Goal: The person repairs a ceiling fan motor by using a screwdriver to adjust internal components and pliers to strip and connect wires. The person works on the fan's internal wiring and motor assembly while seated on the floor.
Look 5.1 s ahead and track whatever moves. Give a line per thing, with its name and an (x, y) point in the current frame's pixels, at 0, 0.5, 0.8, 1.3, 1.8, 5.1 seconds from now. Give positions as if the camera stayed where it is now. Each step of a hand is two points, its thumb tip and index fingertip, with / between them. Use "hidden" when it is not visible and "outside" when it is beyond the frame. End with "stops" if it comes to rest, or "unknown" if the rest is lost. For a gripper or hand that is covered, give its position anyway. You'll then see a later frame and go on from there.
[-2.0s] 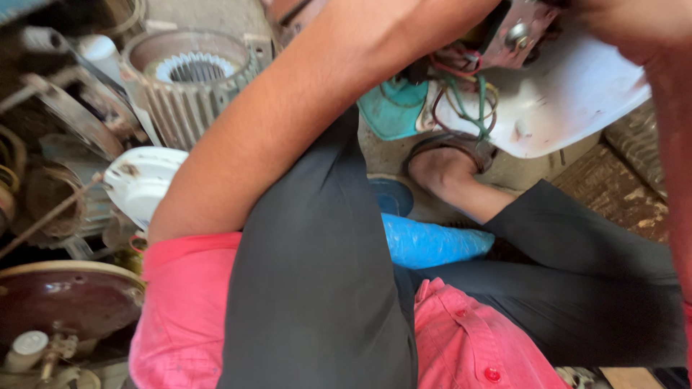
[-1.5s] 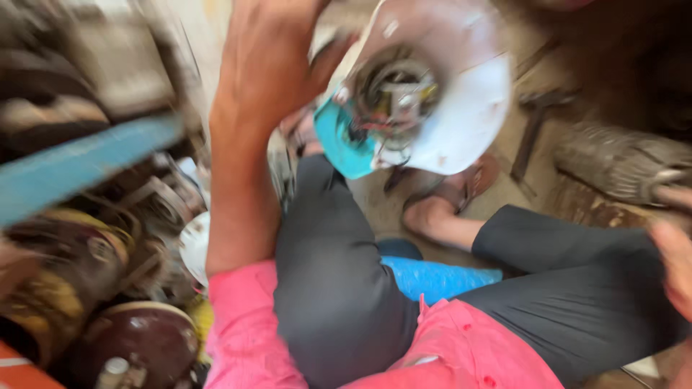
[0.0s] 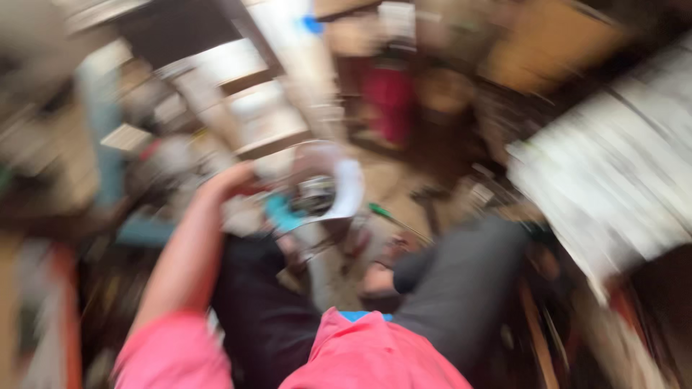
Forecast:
white and teal motor housing: (318, 192) (309, 181) (305, 181) (290, 177) (290, 177) (274, 160)
black smartphone: hidden hidden hidden (403, 192) (391, 209) hidden
knotted white power cord: hidden hidden hidden hidden (223, 180) (254, 183)
left hand: (270, 193)/(257, 186) (287, 165)/(274, 151) (293, 181)/(284, 171) (303, 199)/(299, 179) (343, 276)/(353, 245) (264, 185)/(269, 180)

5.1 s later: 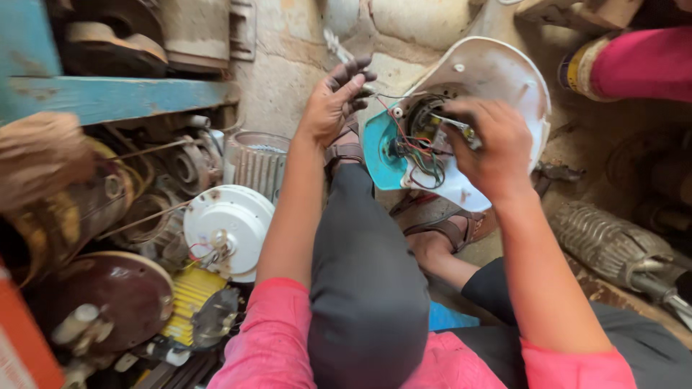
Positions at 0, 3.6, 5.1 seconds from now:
knotted white power cord: (342, 54) (524, 86) (495, 121)
left hand: (361, 77)/(369, 59) (469, 76)/(482, 59) unknown
right hand: (450, 132)/(458, 114) (611, 101)/(595, 89) (593, 111)/(592, 110)

